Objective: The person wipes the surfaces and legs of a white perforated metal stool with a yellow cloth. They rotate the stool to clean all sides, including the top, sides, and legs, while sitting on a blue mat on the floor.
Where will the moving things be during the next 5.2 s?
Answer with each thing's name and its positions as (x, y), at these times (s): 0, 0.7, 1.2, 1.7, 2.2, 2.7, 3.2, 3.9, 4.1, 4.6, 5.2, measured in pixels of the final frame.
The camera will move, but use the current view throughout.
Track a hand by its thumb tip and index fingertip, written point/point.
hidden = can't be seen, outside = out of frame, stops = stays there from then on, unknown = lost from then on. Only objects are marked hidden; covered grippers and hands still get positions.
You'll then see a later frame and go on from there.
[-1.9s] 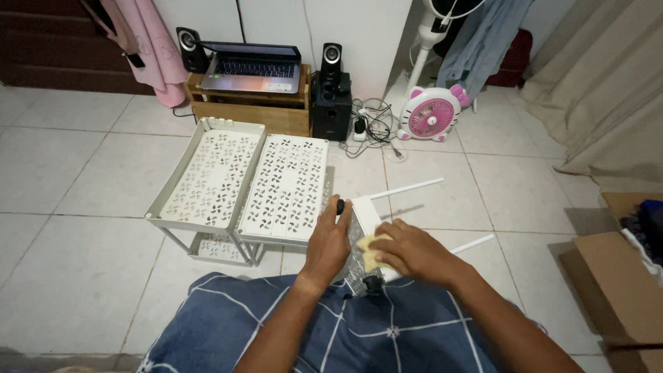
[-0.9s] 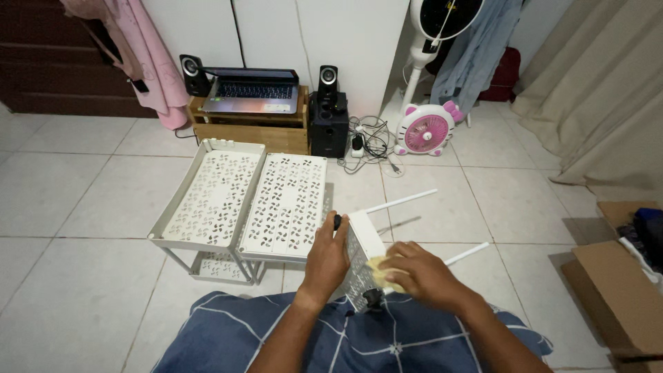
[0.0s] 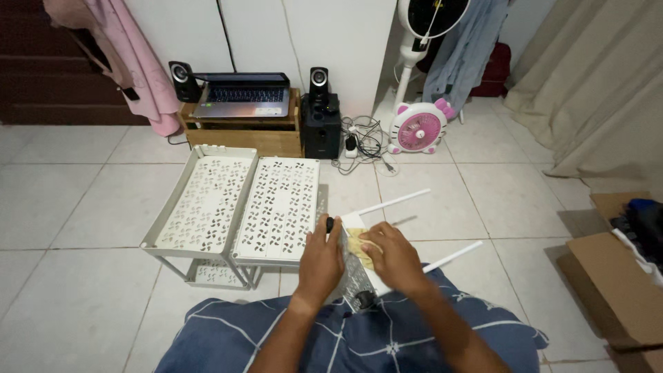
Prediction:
yellow cloth: (360, 247) (367, 243) (362, 247) (358, 248) (375, 259) (393, 261) (396, 264) (409, 238) (387, 264) (420, 233) (388, 258)
left hand: (339, 248)/(337, 220) (339, 234)/(339, 217) (329, 234)/(327, 221) (333, 239)/(333, 221) (351, 242)/(348, 224) (365, 251)/(353, 227) (398, 290)/(381, 255) (397, 299)/(381, 243) (396, 295)/(382, 253) (391, 298)/(382, 256) (390, 296)/(383, 250)
right hand: (365, 246)/(363, 237) (361, 246)/(365, 229) (355, 251)/(360, 233) (351, 252)/(357, 236) (369, 264)/(374, 253) (387, 270)/(394, 257) (390, 258)/(393, 258) (420, 245)/(420, 234) (386, 270)/(387, 256) (426, 231)/(425, 224) (387, 268)/(389, 259)

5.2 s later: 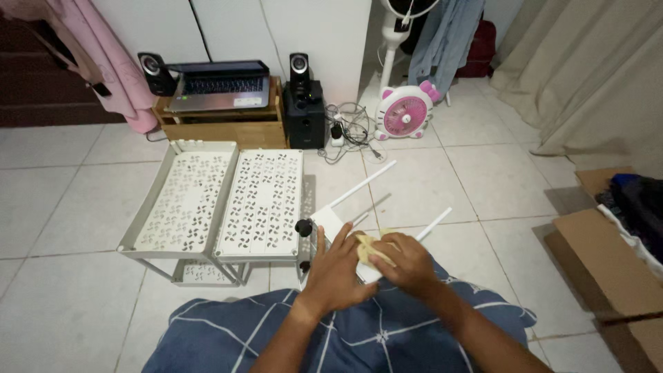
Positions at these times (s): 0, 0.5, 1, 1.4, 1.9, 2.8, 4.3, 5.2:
white perforated stool with legs and black casters: (342, 245) (348, 245) (346, 244) (347, 247) (342, 246) (413, 270) (378, 287) (384, 292)
yellow cloth: (373, 249) (468, 202) (400, 244) (402, 261) (399, 275) (387, 289) (383, 264) (407, 266)
left hand: (376, 287)/(368, 241) (380, 286)/(368, 241) (378, 287)/(368, 240) (382, 287)/(369, 240) (376, 263)/(366, 243) (360, 270)/(351, 283) (352, 264)/(355, 279) (355, 259)/(362, 280)
right hand: (372, 259)/(374, 249) (488, 196)/(488, 195) (424, 238)/(391, 231) (421, 252)/(398, 245) (395, 289)/(387, 276) (363, 297)/(369, 271) (377, 283)/(379, 261) (399, 293)/(397, 273)

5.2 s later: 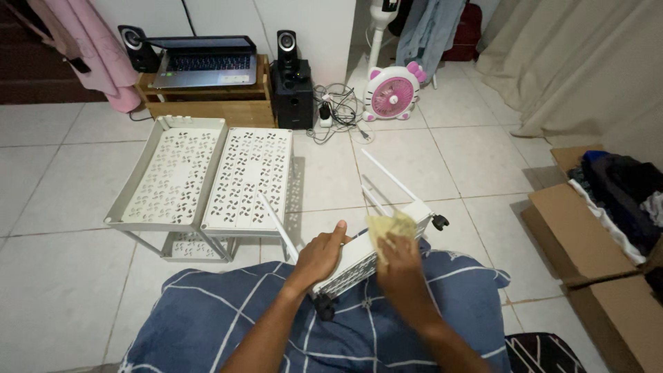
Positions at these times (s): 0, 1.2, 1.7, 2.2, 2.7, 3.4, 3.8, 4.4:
yellow cloth: (391, 230) (380, 241) (338, 283) (342, 288) (434, 209) (411, 231) (414, 198) (399, 234)
right hand: (383, 255)/(381, 237) (374, 262)/(377, 246) (331, 312)/(327, 285) (339, 304)/(333, 283) (426, 200)/(447, 189) (406, 235)/(423, 231) (451, 179)/(445, 167) (458, 248)/(451, 232)

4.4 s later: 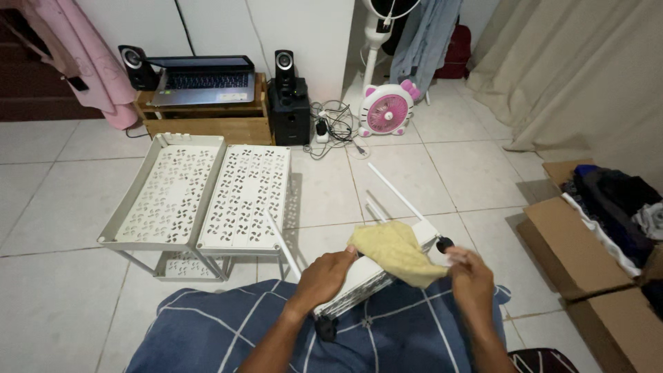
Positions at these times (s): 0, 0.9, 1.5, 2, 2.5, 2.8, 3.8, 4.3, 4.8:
white perforated stool with legs and black casters: (371, 271) (374, 274) (368, 270) (376, 262) (370, 281) (388, 281) (375, 280) (387, 278) (384, 255)
yellow cloth: (398, 252) (369, 253) (393, 233) (313, 317) (430, 199) (394, 277) (450, 226) (440, 241) (424, 216)
left hand: (350, 247)/(353, 263) (336, 245)/(342, 241) (336, 242)/(340, 236) (322, 236)/(337, 245) (340, 246)/(352, 264) (347, 248)/(349, 279) (342, 248)/(353, 259) (367, 275)/(363, 272) (384, 237)/(370, 254)
right hand: (457, 266)/(450, 250) (369, 265)/(368, 250) (396, 246)/(393, 236) (328, 324)/(323, 313) (438, 219)/(435, 211) (363, 288)/(364, 275) (457, 209)/(462, 206) (433, 225)/(437, 209) (421, 198)/(421, 175)

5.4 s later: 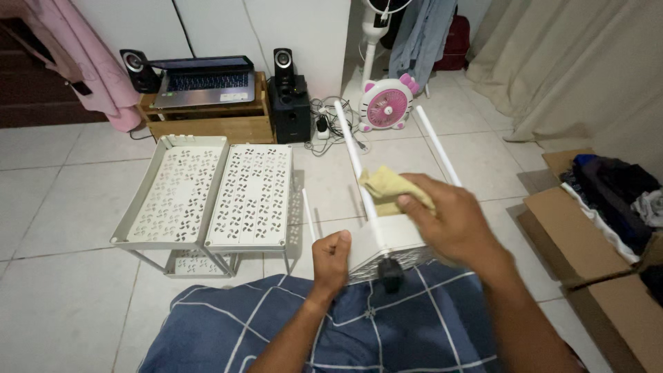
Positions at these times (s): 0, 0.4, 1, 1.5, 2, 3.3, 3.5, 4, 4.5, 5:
white perforated stool with legs and black casters: (383, 240) (367, 251) (371, 214) (352, 250) (367, 262) (371, 266) (372, 266) (369, 258) (370, 262) (360, 263)
yellow cloth: (392, 191) (344, 207) (354, 157) (332, 201) (390, 207) (325, 199) (332, 220) (368, 255) (334, 264) (366, 248)
left hand: (345, 233)/(339, 258) (316, 236)/(317, 264) (328, 212)/(333, 227) (302, 231)/(321, 239) (352, 251)/(353, 255) (317, 240)/(341, 252) (317, 236)/(337, 248) (306, 232)/(327, 260) (309, 239)/(332, 263) (306, 236)/(322, 263)
right hand: (401, 202)/(395, 185) (352, 209)/(353, 203) (365, 168)/(368, 160) (341, 202)/(343, 196) (391, 200)/(392, 192) (328, 226)/(328, 208) (339, 237)/(329, 226) (388, 278)/(386, 265) (339, 290)/(336, 276) (373, 254)/(375, 239)

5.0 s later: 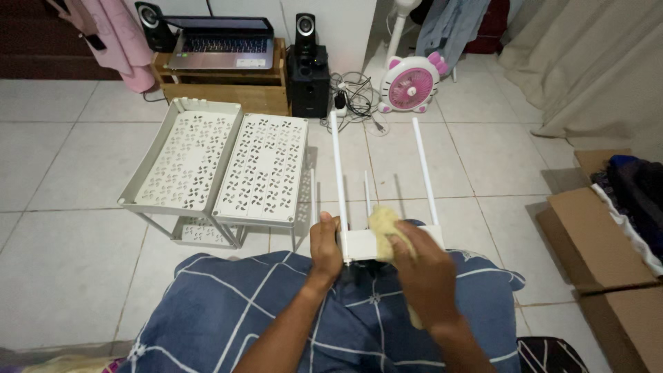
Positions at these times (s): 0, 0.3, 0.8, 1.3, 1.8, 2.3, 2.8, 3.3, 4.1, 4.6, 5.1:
white perforated stool with legs and black casters: (378, 247) (383, 240) (368, 228) (373, 243) (365, 272) (364, 252) stops
yellow cloth: (388, 232) (356, 245) (399, 205) (415, 213) (410, 223) (398, 198) (391, 190) (372, 196) (374, 210) (337, 262) (357, 223)
left hand: (324, 213)/(338, 242) (317, 212)/(338, 240) (297, 198)/(326, 212) (316, 183)/(347, 196) (338, 179)/(359, 193) (357, 210)/(347, 213) (355, 209)/(348, 217) (356, 211)/(350, 219) (329, 204)/(343, 212) (309, 197)/(343, 217) (306, 202)/(342, 205)
right hand: (396, 239)/(398, 223) (365, 276)/(356, 255) (394, 231)/(396, 205) (407, 213)/(422, 174) (389, 204)/(402, 190) (387, 181)/(399, 165) (392, 193)/(391, 175) (374, 221)/(360, 198) (358, 224)/(353, 200) (354, 288)/(328, 266) (353, 243)/(331, 220)

